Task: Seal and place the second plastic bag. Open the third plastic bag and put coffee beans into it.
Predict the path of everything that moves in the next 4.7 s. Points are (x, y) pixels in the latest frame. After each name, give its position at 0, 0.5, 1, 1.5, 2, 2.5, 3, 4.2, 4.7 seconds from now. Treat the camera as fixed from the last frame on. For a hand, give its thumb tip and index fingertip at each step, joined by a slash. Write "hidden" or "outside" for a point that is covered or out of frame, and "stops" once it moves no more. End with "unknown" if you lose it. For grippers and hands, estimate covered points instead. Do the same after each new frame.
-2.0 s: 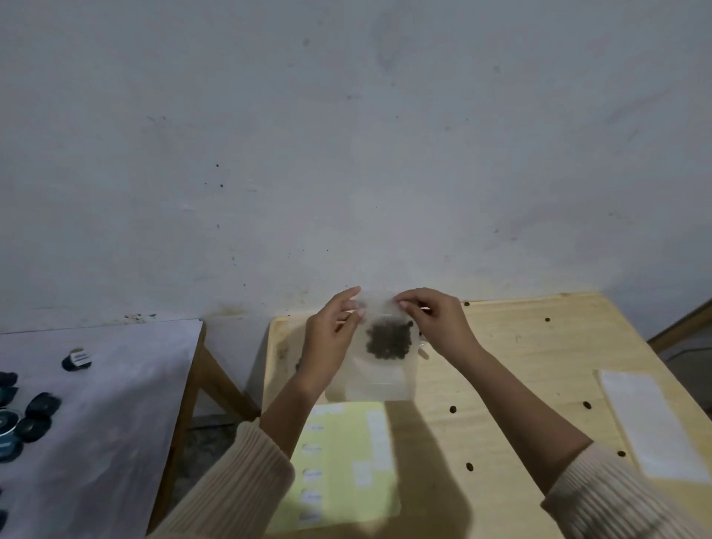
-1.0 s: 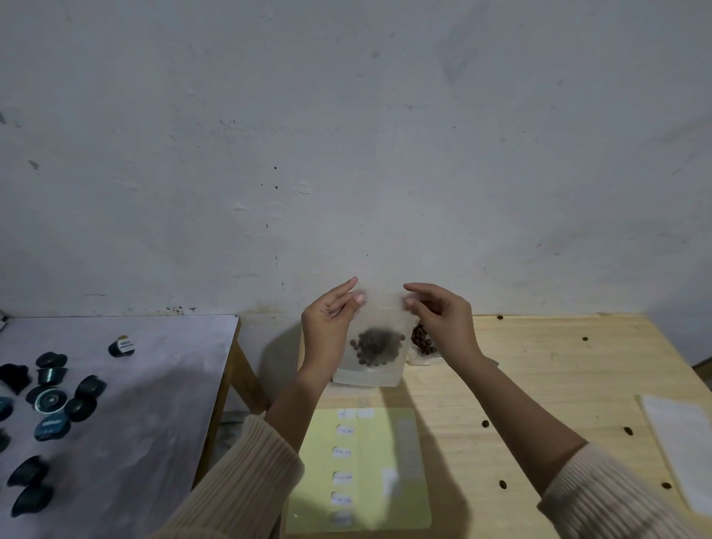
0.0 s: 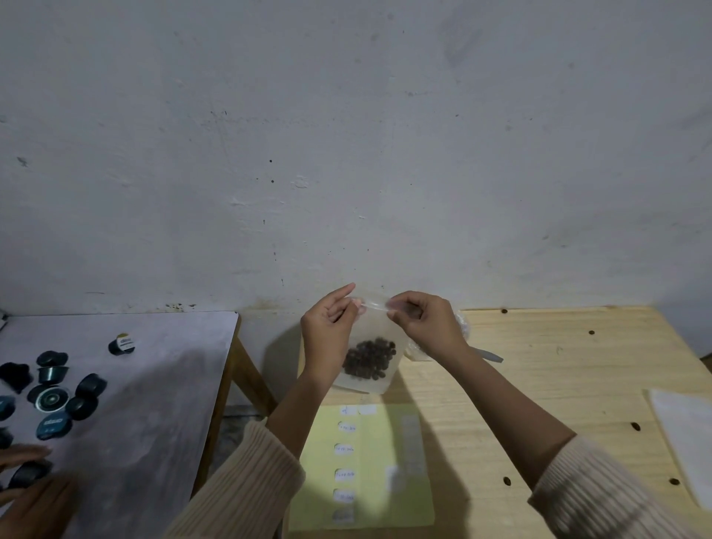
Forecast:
frosted zip bag with coffee beans: (369, 348) (378, 357) (378, 363) (364, 363) (358, 351) (350, 358) (347, 352) (329, 352) (329, 352)
stack of empty plastic bags: (685, 442) (685, 442) (685, 442) (685, 442) (685, 442) (685, 442) (685, 442) (685, 442) outside
left hand: (359, 306)/(353, 284) (368, 309)/(366, 289) (369, 309)/(366, 290) (357, 320)/(352, 298) (334, 316)/(323, 292) (327, 331)/(316, 309) (336, 338)/(318, 317) (683, 384)/(663, 361) (709, 440)/(668, 398)
right hand: (389, 311)/(387, 307) (380, 307)/(383, 309) (376, 308)/(383, 314) (391, 325)/(387, 317) (377, 315)/(383, 293) (371, 341)/(375, 326) (355, 348)/(362, 329) outside outside

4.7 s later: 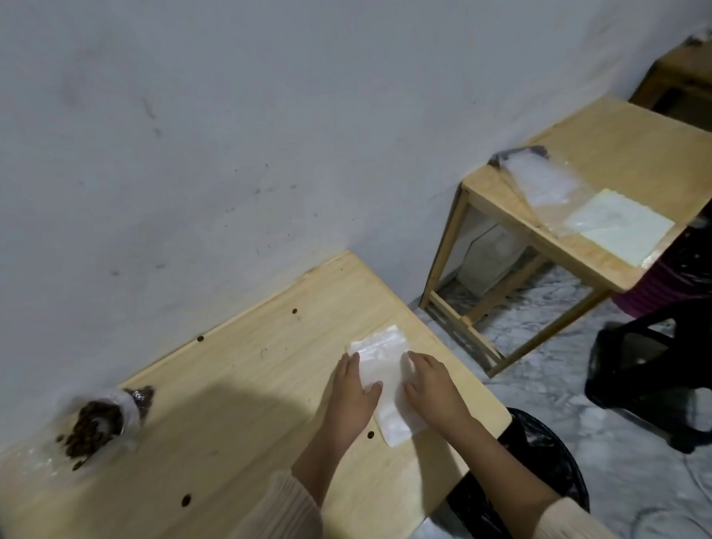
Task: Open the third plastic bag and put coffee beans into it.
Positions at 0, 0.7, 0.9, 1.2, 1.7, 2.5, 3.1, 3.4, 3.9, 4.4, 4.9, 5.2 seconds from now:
frosted zip bag with coffee beans: (389, 383) (393, 383) (393, 382) (389, 378) (393, 372) outside outside outside outside outside outside outside
stack of empty plastic bags: (389, 386) (393, 386) (393, 387) (376, 390) stops
left hand: (381, 379)/(355, 350) (379, 370)/(359, 339) (379, 369)/(356, 338) (379, 372)/(345, 340) (388, 367)/(346, 327) outside outside outside outside outside outside outside
right hand: (407, 376)/(410, 347) (403, 357)/(418, 352) (406, 349)/(413, 352) (405, 342)/(406, 335) (410, 331)/(403, 330) outside outside outside outside outside outside outside

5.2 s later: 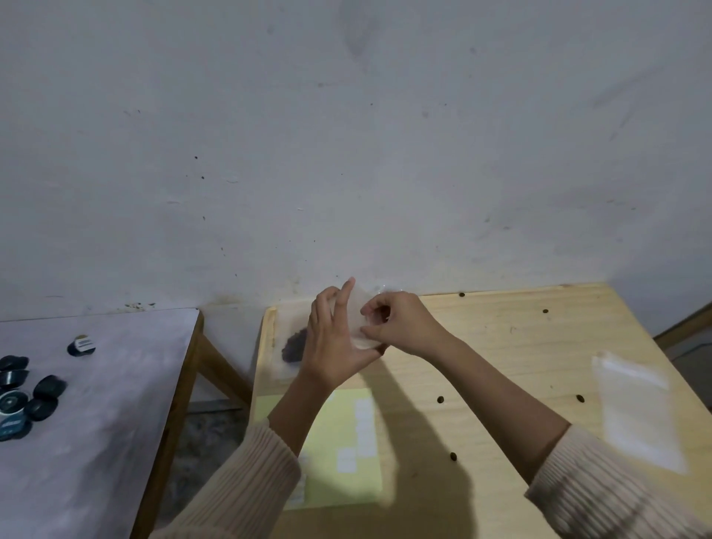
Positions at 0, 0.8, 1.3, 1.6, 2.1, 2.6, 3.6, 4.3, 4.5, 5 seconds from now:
frosted zip bag with coffee beans: (359, 319) (341, 325) (340, 325) (344, 324) (350, 329) (395, 315) (343, 338) (357, 331) (336, 335) (320, 343)
metal spoon: hidden (409, 327) (404, 312) (421, 302) (416, 318) (441, 304) (420, 319) (428, 311) (420, 305) (410, 327)
left hand: (386, 343)/(351, 276) (367, 342)/(321, 286) (366, 339)/(319, 287) (370, 339)/(324, 288) (376, 350)/(337, 289) (416, 339)/(384, 274) (365, 365)/(333, 301) (379, 359)/(343, 298) (359, 356)/(322, 297) (345, 363)/(305, 305)
right hand: (361, 328)/(361, 317) (416, 343)/(413, 328) (418, 315)/(412, 313) (436, 297)/(427, 302) (431, 314)/(419, 316) (459, 295)/(445, 302) (434, 317)/(423, 318) (450, 306)/(435, 309) (432, 309)/(424, 306) (424, 328)/(413, 327)

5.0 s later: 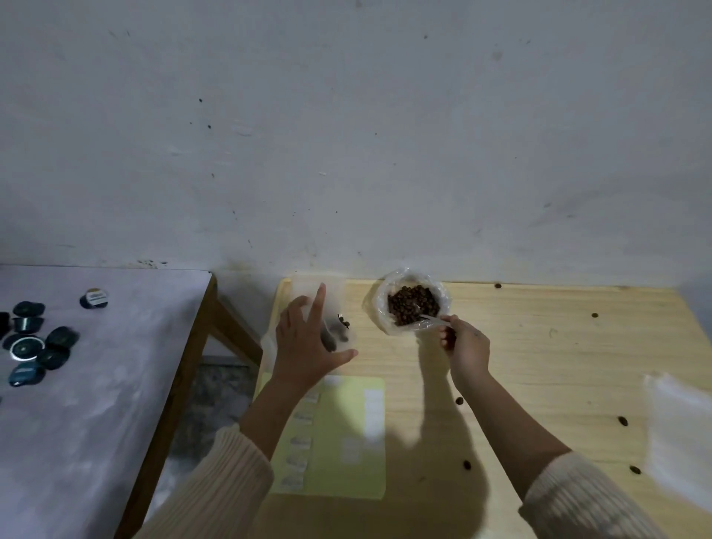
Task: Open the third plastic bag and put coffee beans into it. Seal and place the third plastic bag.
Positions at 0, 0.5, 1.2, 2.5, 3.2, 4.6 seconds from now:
frosted zip bag with coffee beans: (333, 327) (376, 318) (337, 312) (364, 318) (342, 319) (333, 331)
metal spoon: (435, 319) (443, 305) (432, 311) hidden hidden hidden
left hand: (358, 351)/(320, 283) (403, 342)/(370, 269) (364, 338)/(322, 276) (395, 341)/(350, 264) (304, 295)/(306, 287) (313, 290)/(314, 287)
right hand: (451, 321)/(438, 318) (467, 298)/(447, 303) (447, 318)/(439, 314) (378, 319)/(378, 328) (374, 304)/(366, 288) (327, 289)/(332, 292)

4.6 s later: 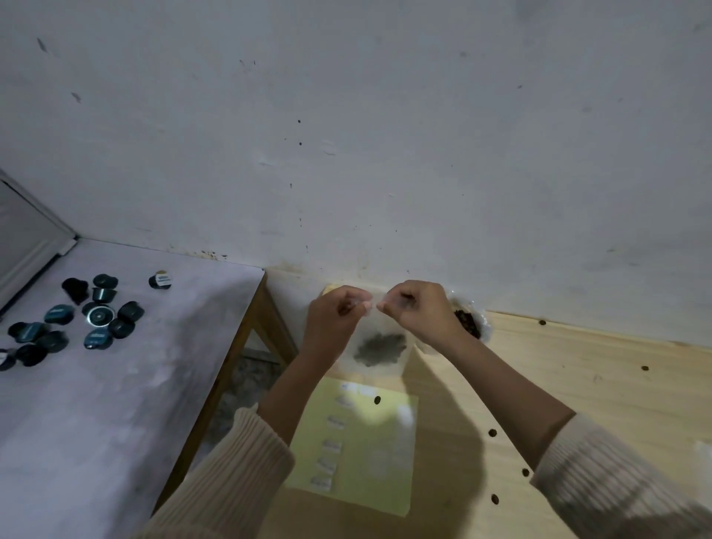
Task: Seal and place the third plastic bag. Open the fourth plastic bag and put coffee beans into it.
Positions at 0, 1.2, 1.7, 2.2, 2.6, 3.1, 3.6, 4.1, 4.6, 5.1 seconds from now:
frosted zip bag with coffee beans: (377, 343) (346, 326) (363, 322) (359, 330) (351, 328) stops
empty frosted zip bag: hidden hidden hidden hidden hidden hidden outside outside outside (490, 307)
stack of empty plastic bags: (704, 467) (704, 467) (704, 467) (704, 467) (704, 467) (704, 467) outside outside stops
left hand: (367, 303)/(368, 299) (330, 280)/(323, 264) (345, 303)/(335, 284) (351, 312)/(336, 295) (446, 295)/(443, 278) (702, 456)/(697, 433) outside/(708, 443) outside (702, 351)/outside (497, 307)/(498, 265)
right hand: (380, 304)/(384, 306) (374, 280)/(378, 276) (378, 307)/(386, 295) (370, 324)/(379, 304) (477, 318)/(476, 302) outside outside outside outside (489, 274)/(493, 267)

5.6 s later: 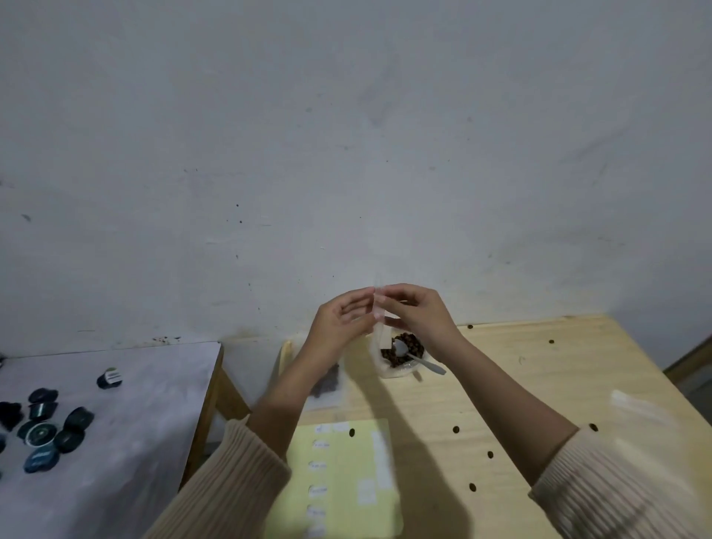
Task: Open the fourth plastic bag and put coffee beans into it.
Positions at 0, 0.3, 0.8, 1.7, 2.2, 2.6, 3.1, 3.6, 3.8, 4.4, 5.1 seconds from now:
empty frosted zip bag: (379, 328) (390, 342) (395, 343) (387, 343) (387, 342) (393, 338) (393, 339) (389, 349) (388, 351) (388, 343) (406, 342)
metal spoon: (418, 359) (418, 359) (418, 359) (418, 359) (418, 359) (418, 359) (418, 359) (417, 358) (417, 357) (416, 356) (444, 334)
left hand: (381, 313)/(377, 289) (369, 319)/(372, 304) (377, 324)/(378, 313) (365, 336)/(370, 325) (414, 376)/(389, 302) (414, 367)/(386, 290) (421, 364)/(383, 294) (401, 369)/(389, 317) (398, 371)/(387, 320) (406, 365)/(382, 317) (431, 361)/(403, 332)
right hand: (377, 299)/(373, 296) (387, 312)/(383, 311) (402, 319)/(394, 319) (404, 341)/(404, 346) (401, 326)/(400, 332) (407, 324)/(403, 331) (397, 341)/(390, 336) (382, 363)/(395, 340) (380, 363)/(391, 345) (425, 365)/(425, 351) (455, 335)/(453, 333)

